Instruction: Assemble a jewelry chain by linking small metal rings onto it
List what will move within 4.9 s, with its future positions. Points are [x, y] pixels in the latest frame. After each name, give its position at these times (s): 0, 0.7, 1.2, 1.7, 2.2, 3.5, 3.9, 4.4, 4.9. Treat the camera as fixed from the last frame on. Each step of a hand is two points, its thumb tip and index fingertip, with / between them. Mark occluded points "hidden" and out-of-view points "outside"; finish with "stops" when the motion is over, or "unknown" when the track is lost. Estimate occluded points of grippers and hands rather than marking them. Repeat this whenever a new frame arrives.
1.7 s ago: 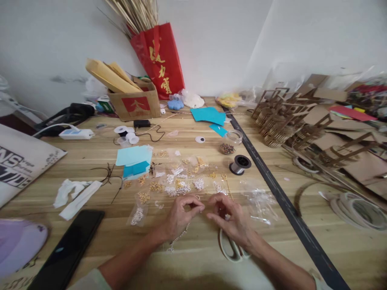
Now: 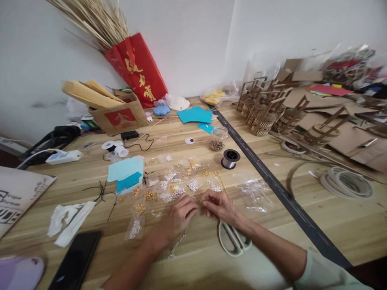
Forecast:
thin beaded jewelry chain with ring: [180, 240] [184, 230] stops
left hand: [197, 209]/[200, 213] [195, 198]/[193, 201] [195, 198]/[193, 203] [196, 202]/[195, 202] [195, 202]/[193, 200] [195, 202]/[196, 204] stops
right hand: [201, 203]/[202, 206] [197, 197]/[196, 199] [193, 202]/[194, 204] [191, 202]/[196, 202] [192, 201]/[198, 204] [196, 202]/[198, 204] [196, 202]/[197, 205] [197, 203]/[198, 207] [200, 196]/[198, 200]

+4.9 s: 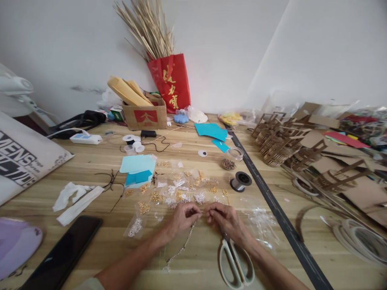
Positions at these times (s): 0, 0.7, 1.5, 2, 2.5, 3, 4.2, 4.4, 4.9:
left hand: [202, 215]/[200, 218] [203, 215]/[201, 219] [201, 215]/[200, 219] [200, 216]/[201, 219] [200, 217]/[201, 221] [201, 216]/[202, 220] [203, 218]/[205, 224] stops
right hand: [209, 210]/[205, 214] [207, 216]/[203, 221] [205, 221]/[205, 225] [205, 219]/[205, 225] [205, 219]/[206, 226] [204, 218]/[204, 219] [206, 214]/[207, 222] [207, 213]/[207, 221] [213, 214]/[210, 218]

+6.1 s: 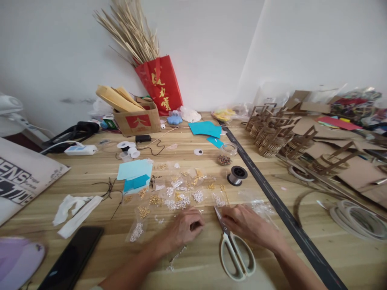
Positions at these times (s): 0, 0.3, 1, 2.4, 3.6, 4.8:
thin beaded jewelry chain with ring: [181, 250] [181, 251] [179, 253] [182, 251] [189, 241] [189, 241]
left hand: [203, 225]/[204, 232] [205, 231]/[204, 234] [204, 226]/[204, 232] [199, 226]/[199, 231] [182, 207]/[182, 213] [184, 206]/[183, 212]
right hand: [225, 218]/[228, 225] [228, 222]/[223, 223] [207, 232]/[203, 224] [203, 229]/[204, 231] [205, 225]/[206, 231] [206, 225]/[205, 230]

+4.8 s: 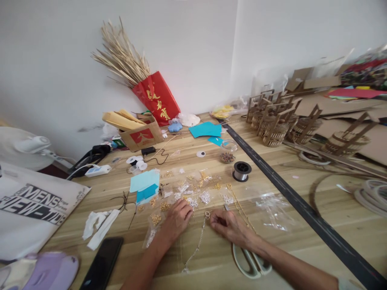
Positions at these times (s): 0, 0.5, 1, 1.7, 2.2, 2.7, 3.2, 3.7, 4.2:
left hand: [192, 209]/[192, 215] [196, 213]/[198, 215] [207, 222]/[206, 223] [207, 222]/[206, 223] [206, 223]/[206, 224] [207, 222]/[207, 225] [206, 222]/[205, 225] [207, 222]/[205, 224] [205, 219]/[204, 223]
right hand: [214, 225]/[215, 230] [214, 226]/[213, 230] [211, 226]/[213, 230] [209, 227]/[212, 231] [210, 227]/[212, 232] [211, 227]/[212, 231] [210, 227]/[213, 231] [210, 227]/[210, 221] [212, 224]/[212, 229]

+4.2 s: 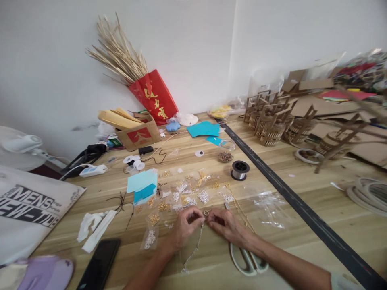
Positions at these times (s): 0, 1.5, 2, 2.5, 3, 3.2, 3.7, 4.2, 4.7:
left hand: [204, 218]/[203, 222] [192, 209]/[193, 214] [190, 208]/[191, 213] [191, 210]/[192, 215] [191, 215]/[192, 220] [192, 215]/[192, 220] [191, 214]/[192, 219] [181, 207]/[182, 210] [183, 215]/[184, 219]

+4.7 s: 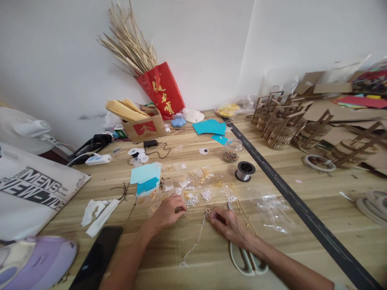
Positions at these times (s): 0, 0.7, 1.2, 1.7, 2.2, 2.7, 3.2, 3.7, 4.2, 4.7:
left hand: [184, 210]/[185, 214] [186, 213]/[185, 220] [185, 202]/[188, 205] [189, 200]/[190, 204] [195, 200]/[193, 206] [195, 201]/[193, 208] [194, 200]/[193, 207] [190, 202]/[192, 204] [186, 196]/[188, 199] [189, 197]/[190, 201]
right hand: [212, 220]/[213, 225] [212, 220]/[213, 226] [212, 219]/[214, 226] [213, 219]/[213, 225] [213, 218]/[214, 222] [212, 212]/[216, 216] stops

